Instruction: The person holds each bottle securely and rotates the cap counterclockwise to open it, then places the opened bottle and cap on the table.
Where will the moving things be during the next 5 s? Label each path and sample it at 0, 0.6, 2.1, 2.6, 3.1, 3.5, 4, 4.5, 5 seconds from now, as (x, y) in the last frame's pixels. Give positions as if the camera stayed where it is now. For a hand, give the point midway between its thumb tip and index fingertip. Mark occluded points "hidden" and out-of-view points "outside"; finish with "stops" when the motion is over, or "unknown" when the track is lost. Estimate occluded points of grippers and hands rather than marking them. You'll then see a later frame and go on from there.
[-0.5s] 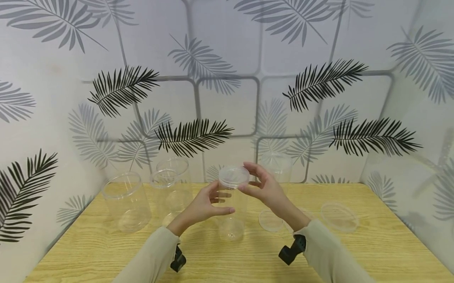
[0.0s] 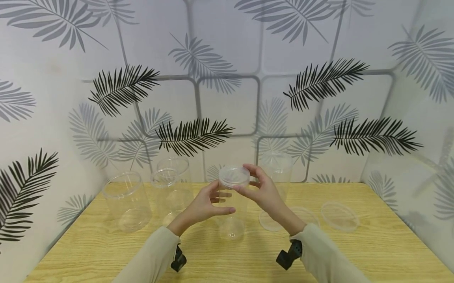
narrow clear plastic jar: (232, 206) (234, 208) (221, 194) (212, 188) (207, 188) stops
small translucent lid: (234, 175) (236, 178) (262, 174) (267, 195) (273, 219) (277, 232) (280, 241) (282, 249) (283, 248)
left hand: (234, 189) (235, 192) (223, 182) (214, 177) (209, 175) (209, 177) (209, 179) (209, 178) (209, 175)
right hand: (240, 173) (240, 172) (262, 172) (264, 188) (268, 209) (271, 224) (273, 236) (274, 244) (272, 238)

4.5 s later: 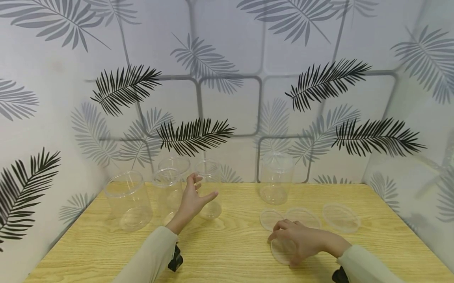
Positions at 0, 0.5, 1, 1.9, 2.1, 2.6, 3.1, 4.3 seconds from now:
left hand: (210, 178) (210, 175) (213, 164) (231, 152) (240, 155) (259, 166) (262, 171) (266, 172)
right hand: (275, 245) (274, 239) (270, 207) (284, 164) (287, 159) (292, 157) (288, 161) unknown

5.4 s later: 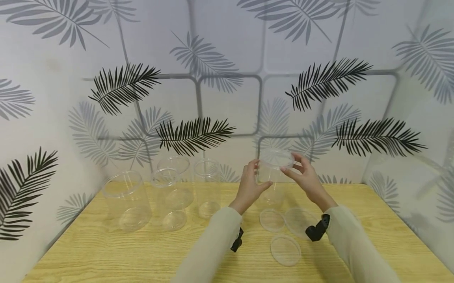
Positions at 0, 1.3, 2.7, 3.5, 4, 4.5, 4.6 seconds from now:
wide clear plastic jar: (273, 181) (256, 192) (251, 203) (252, 204) (253, 205) (253, 209) (252, 210)
large translucent lid: (277, 158) (258, 167) (253, 175) (255, 177) (256, 178) (256, 182) (256, 183)
left hand: (263, 168) (250, 176) (248, 184) (250, 186) (249, 186) (249, 191) (248, 191)
right hand: (283, 159) (270, 166) (257, 173) (258, 174) (259, 175) stops

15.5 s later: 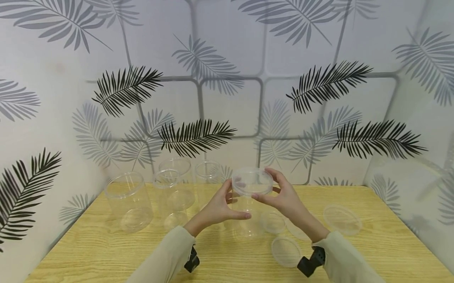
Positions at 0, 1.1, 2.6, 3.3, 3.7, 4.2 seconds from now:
large translucent lid: (252, 181) (259, 176) (290, 184) (288, 192) (283, 195) (282, 197)
left hand: (245, 191) (248, 195) (240, 203) stops
right hand: (258, 178) (265, 170) (283, 175) (281, 183) (275, 182) (271, 189)

